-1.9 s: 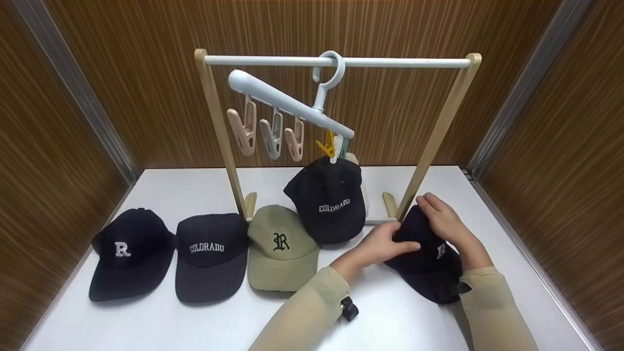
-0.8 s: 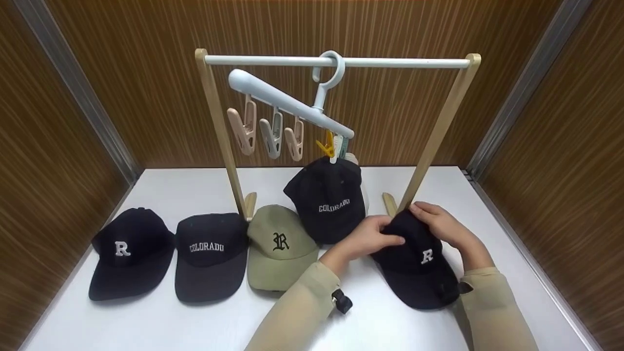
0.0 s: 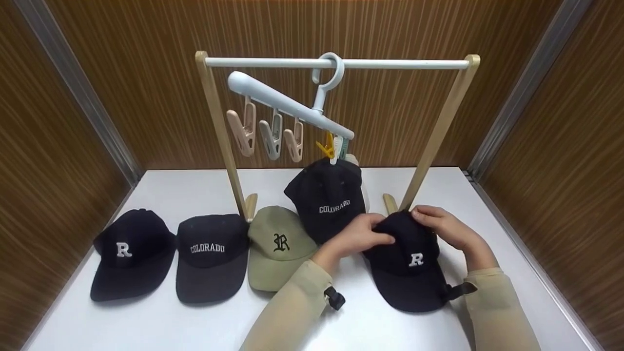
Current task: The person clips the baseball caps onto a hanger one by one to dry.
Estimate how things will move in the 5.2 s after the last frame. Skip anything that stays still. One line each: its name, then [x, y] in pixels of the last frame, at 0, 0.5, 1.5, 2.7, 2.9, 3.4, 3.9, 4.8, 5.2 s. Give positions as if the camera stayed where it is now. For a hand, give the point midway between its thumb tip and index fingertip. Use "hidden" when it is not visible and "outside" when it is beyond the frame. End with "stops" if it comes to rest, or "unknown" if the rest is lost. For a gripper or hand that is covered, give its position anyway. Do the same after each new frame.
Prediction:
black baseball cap with white R: [406, 261] [399, 262] [386, 265] [367, 266] [364, 265] [356, 263] [345, 262] [334, 253] [330, 247]
left hand: [399, 235] [392, 236] [378, 239] [358, 236] [355, 236] [347, 234] [338, 231] [330, 223] [328, 217]
right hand: [416, 212] [414, 223] [401, 224] [387, 225] [385, 225] [378, 223] [369, 221] [359, 214] [356, 207]

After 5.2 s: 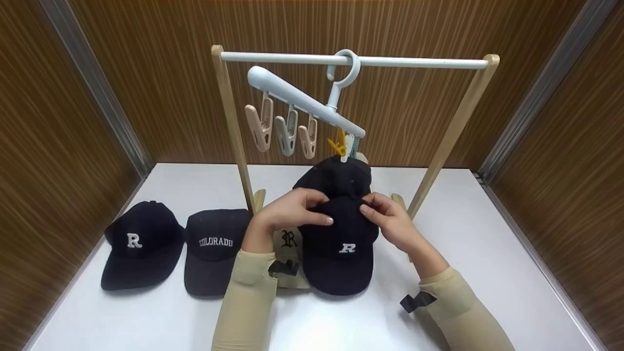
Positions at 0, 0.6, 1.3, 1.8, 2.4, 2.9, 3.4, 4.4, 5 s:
black baseball cap with white R: [338, 245] [335, 233] [331, 224] [330, 221] [331, 214] stops
left hand: [337, 215] [336, 197] [334, 186] [331, 180] [330, 174] [328, 173] stops
right hand: [365, 206] [360, 193] [354, 182] [351, 177] [351, 171] [350, 160] [344, 145] [338, 140] [339, 140]

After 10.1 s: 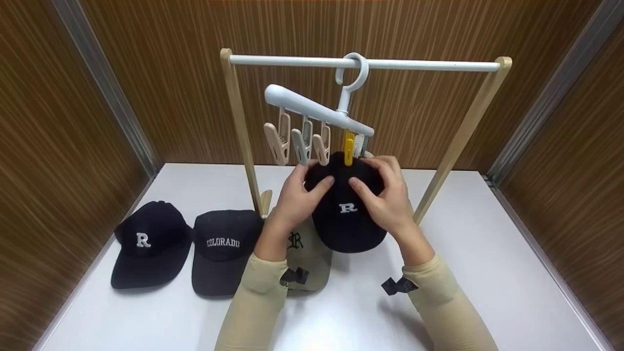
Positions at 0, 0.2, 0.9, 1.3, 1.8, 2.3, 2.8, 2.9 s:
left hand: [331, 167] [330, 167] [324, 180] [323, 183] [319, 186] [317, 189] stops
right hand: [361, 167] [362, 168] [362, 171] [363, 173] [365, 178] stops

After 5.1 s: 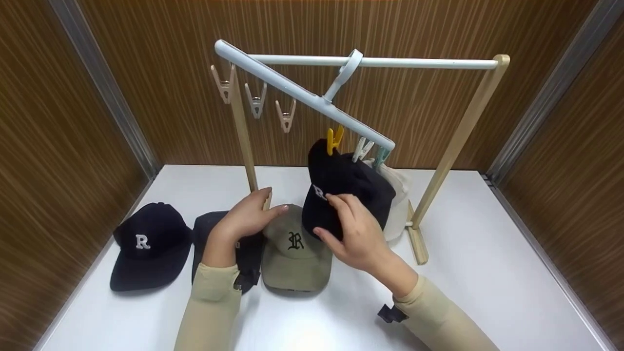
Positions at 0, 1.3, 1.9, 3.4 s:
olive baseball cap with gothic R: [295, 250] [295, 250] [295, 250] [272, 255]
right hand: [326, 209] [306, 215] [301, 215] [296, 216]

